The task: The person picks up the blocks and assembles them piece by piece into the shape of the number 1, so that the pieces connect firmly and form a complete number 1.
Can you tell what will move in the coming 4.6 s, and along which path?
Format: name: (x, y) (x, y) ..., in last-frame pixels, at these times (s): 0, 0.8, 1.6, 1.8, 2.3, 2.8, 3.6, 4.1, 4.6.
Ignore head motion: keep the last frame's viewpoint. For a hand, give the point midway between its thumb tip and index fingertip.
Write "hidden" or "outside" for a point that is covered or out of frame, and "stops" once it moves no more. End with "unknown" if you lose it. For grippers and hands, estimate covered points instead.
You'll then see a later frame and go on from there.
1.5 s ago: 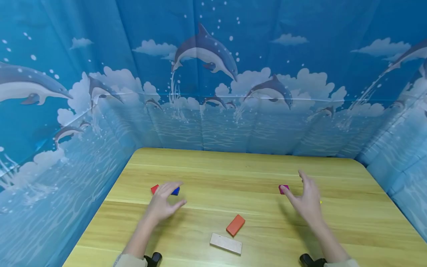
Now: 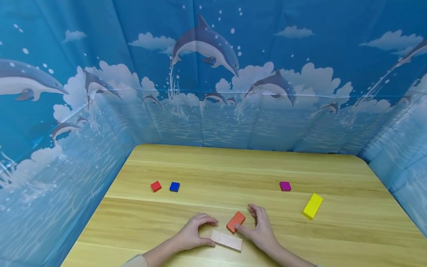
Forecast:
plain wooden rectangular block: (226, 240) (226, 239) (226, 240) (227, 240) (237, 248) (239, 251) stops
left hand: (223, 233) (223, 238) (223, 238) (224, 239) (233, 248) (236, 252) stops
right hand: (248, 215) (243, 222) (244, 222) (244, 222) (245, 222) (246, 223) (246, 222) (250, 221) (248, 227)

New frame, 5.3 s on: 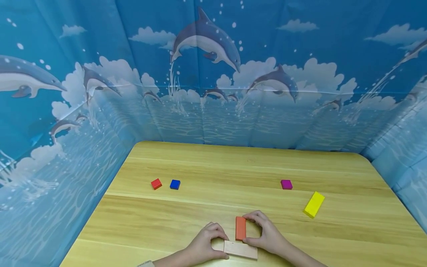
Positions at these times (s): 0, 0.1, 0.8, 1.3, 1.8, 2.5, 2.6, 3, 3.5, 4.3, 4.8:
right hand: (248, 228) (248, 228) (249, 226) (249, 226) (251, 219) (300, 191) (308, 191) (321, 194) (325, 201) stops

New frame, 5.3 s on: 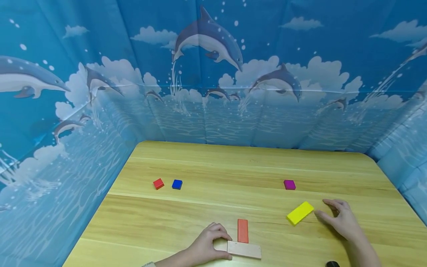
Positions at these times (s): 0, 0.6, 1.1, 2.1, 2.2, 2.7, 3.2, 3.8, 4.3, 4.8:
yellow rectangular block: (300, 213) (291, 217) (291, 217) (292, 216) (291, 215) (291, 212) (290, 208) (274, 195) (259, 194) (250, 196)
right hand: (327, 205) (311, 210) (305, 217) (301, 218) (300, 217) (301, 215) (298, 211) (282, 196) (268, 195) (258, 197)

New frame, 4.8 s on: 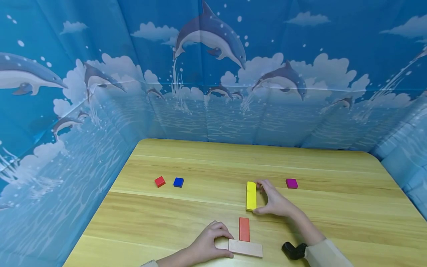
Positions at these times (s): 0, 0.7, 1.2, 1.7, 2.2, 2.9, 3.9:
yellow rectangular block: (252, 196) (246, 200) (246, 200) (244, 203) (244, 206) stops
right hand: (260, 196) (254, 200) (253, 196) (253, 199) (253, 201) (252, 202) (291, 177)

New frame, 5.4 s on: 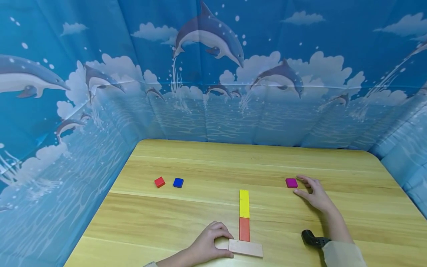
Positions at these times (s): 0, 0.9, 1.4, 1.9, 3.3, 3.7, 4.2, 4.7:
magenta square block: (292, 182) (290, 184) (292, 185) (287, 180) (255, 180) (250, 183) (246, 184) (245, 184)
right hand: (302, 183) (300, 185) (303, 185) (298, 180) (265, 179) (259, 181) (255, 183) (254, 183)

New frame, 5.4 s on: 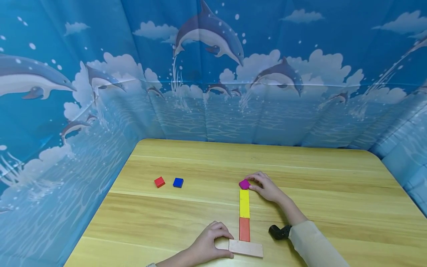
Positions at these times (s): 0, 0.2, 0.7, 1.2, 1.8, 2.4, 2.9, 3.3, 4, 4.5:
left hand: (240, 248) (241, 249) (237, 240) (207, 203) (180, 184) (170, 183) (164, 185) stops

